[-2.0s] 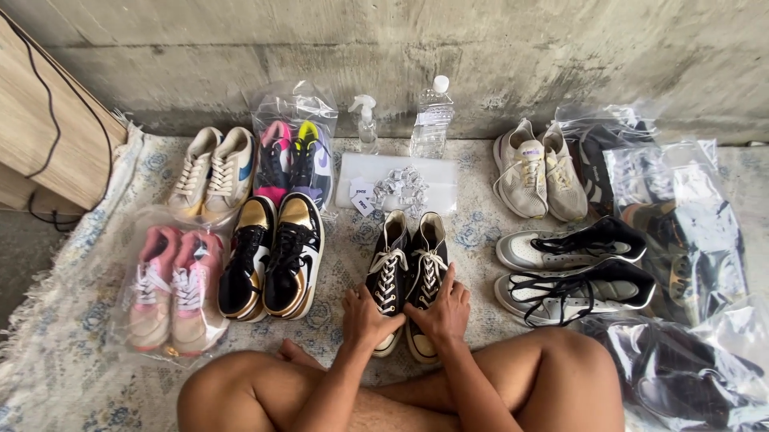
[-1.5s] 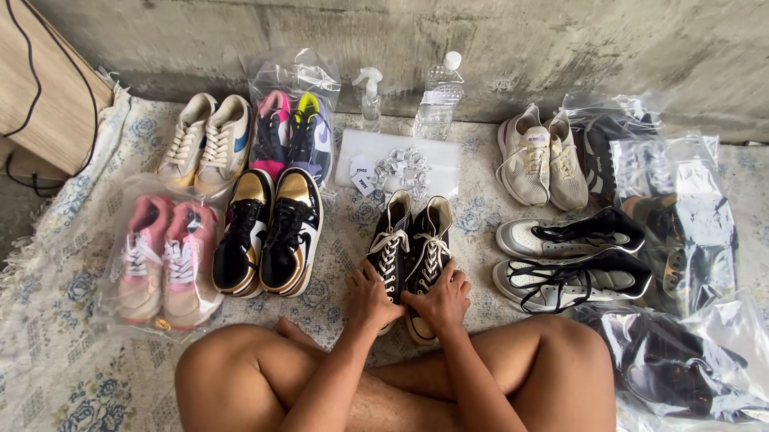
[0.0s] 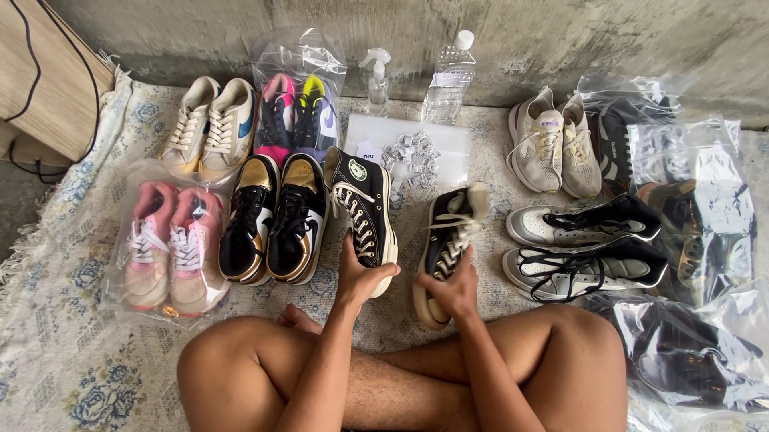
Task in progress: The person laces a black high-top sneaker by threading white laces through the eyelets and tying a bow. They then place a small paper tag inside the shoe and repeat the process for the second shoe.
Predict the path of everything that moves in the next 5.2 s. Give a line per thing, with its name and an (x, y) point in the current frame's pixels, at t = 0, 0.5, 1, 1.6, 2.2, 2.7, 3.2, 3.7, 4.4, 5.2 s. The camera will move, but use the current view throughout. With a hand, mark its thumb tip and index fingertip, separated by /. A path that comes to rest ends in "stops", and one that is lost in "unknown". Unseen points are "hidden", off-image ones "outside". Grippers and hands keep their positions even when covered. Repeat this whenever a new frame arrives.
black high-top sneaker with white laces: (365, 218) (391, 214) (398, 230) (399, 238) (384, 252) stops
black high-top sneaker with white laces: (448, 250) (472, 234) (442, 242) (440, 244) (430, 260) stops
left hand: (395, 273)/(352, 233) (421, 281)/(379, 222) (409, 289)/(374, 236) (407, 296)/(375, 241) (378, 261)/(357, 231) (365, 221)/(353, 211) (362, 219)/(352, 211) (362, 219)/(353, 212) (360, 218)/(352, 213) (358, 207)/(352, 201)
right hand: (410, 275)/(463, 243) (450, 268)/(449, 245) (412, 281)/(463, 245) (414, 283)/(462, 239) (436, 183)/(442, 167) (406, 168)/(398, 157) (403, 129)/(400, 123) (400, 144)/(409, 135) (414, 132)/(408, 130) (402, 122)/(410, 128)

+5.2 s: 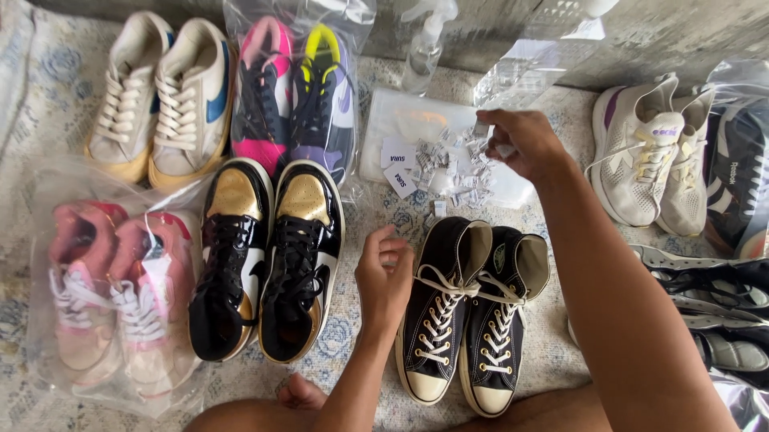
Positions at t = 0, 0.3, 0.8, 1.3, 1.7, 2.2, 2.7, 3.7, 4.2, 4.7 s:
small white paper packets: hidden (540, 161) (582, 240) (563, 257) (520, 358) (537, 392) (521, 355) hidden hidden hidden
small white paper packets: hidden hidden hidden (479, 191) (484, 368) (474, 366) (456, 361) hidden hidden (470, 239)
left hand: (411, 250)/(397, 231) (419, 187)/(420, 170) (409, 142)/(420, 131) (487, 173)/(479, 168) (486, 353)/(493, 334) (482, 369)/(488, 368) (451, 336)/(463, 337) (475, 313)/(478, 305) (477, 250)/(479, 246) (466, 243)/(473, 233)
right hand: (480, 117)/(492, 130) (542, 143)/(548, 163) (590, 224)/(584, 235) (577, 241)/(569, 249) (534, 340)/(534, 349) (548, 359)/(533, 359) (531, 370)/(517, 327) (543, 272)/(551, 272) (510, 243)/(512, 250) (521, 240)/(515, 249)

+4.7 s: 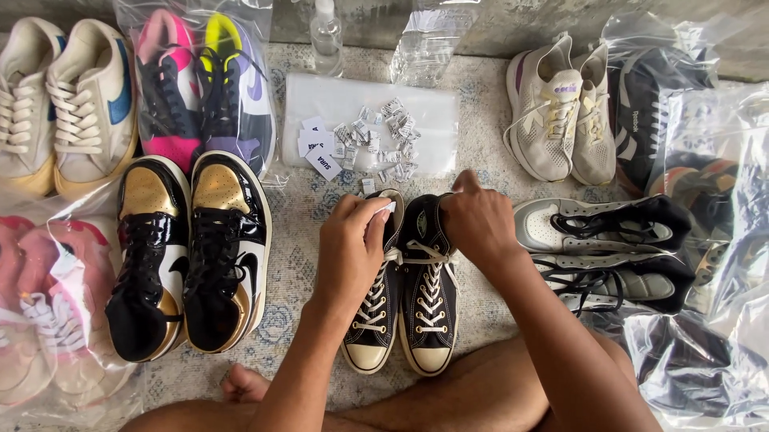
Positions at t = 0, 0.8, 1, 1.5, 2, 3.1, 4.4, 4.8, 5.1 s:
small white paper packets: hidden hidden hidden hidden hidden (500, 236) (518, 241) (411, 242) hidden
small white paper packets: (388, 208) (390, 212) (391, 209) hidden hidden (399, 243) (401, 233) (398, 239) (389, 228)
left hand: (384, 212)/(391, 202) (393, 218)/(390, 211) (383, 213)/(390, 208) (387, 216)/(395, 217) (363, 201)/(361, 228) (403, 248)/(392, 233) (393, 232)/(390, 226) (402, 244)/(404, 233) (379, 231)/(386, 229)
right hand: (454, 207)/(452, 217) (448, 216)/(452, 217) (497, 233)/(499, 266) (402, 295)/(394, 283) (392, 321)/(384, 315) (488, 249)/(494, 209) (472, 226)/(471, 218) (415, 249)/(412, 237) (453, 256)/(453, 247)

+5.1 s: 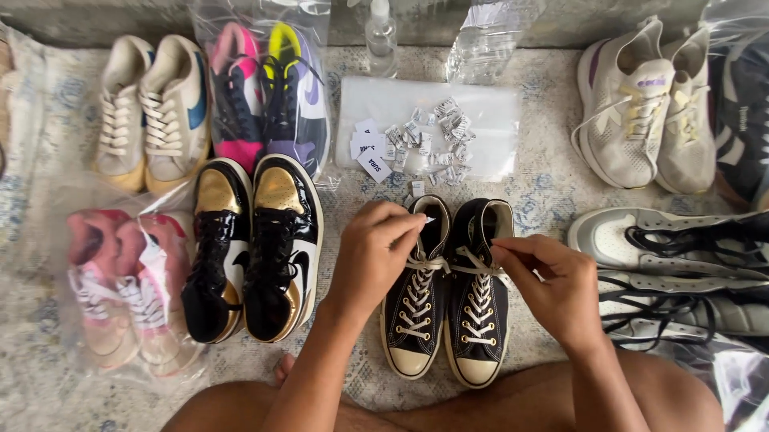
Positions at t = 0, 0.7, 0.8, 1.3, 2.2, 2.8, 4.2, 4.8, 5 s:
small white paper packets: (428, 221) (410, 223) (408, 224) hidden hidden hidden hidden hidden hidden
left hand: (417, 223)/(424, 222) (423, 220)/(422, 211) (422, 230)/(412, 218) (412, 235)/(421, 232) (415, 239)/(426, 235) (456, 255)/(413, 213) (435, 298)/(393, 287) (450, 384)/(391, 333) (454, 363)/(384, 320)
right hand: (495, 254)/(495, 245) (511, 240)/(511, 241) (509, 238)/(521, 249) (487, 240)/(491, 243) (501, 241)/(496, 234) (527, 219)/(514, 197) (503, 243)/(475, 183) (520, 232)/(434, 211) (503, 241)/(448, 236)

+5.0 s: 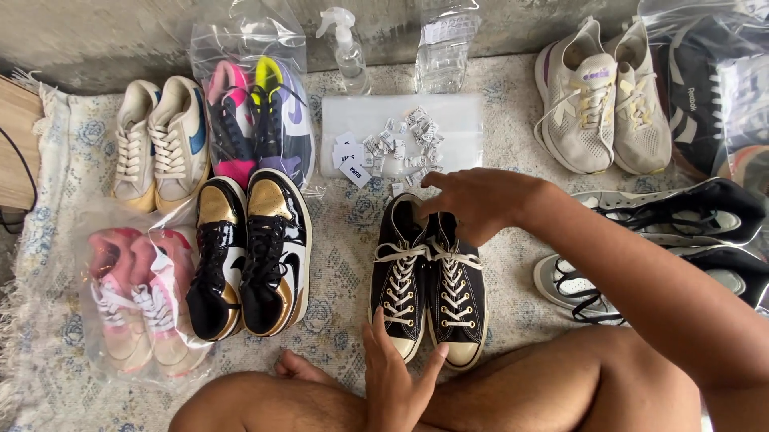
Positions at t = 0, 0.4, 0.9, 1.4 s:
black high-top sneaker with white laces: (400, 276) (407, 272) (419, 275) (422, 245)
black high-top sneaker with white laces: (455, 282) (461, 280) (471, 296) (461, 303)
left hand: (443, 344)/(379, 310) (482, 338)/(390, 303) (462, 366)/(386, 290) (369, 281)/(350, 254)
right hand: (472, 222)/(425, 223) (448, 214)/(439, 221) (472, 233)/(455, 241) (530, 246)/(515, 232)

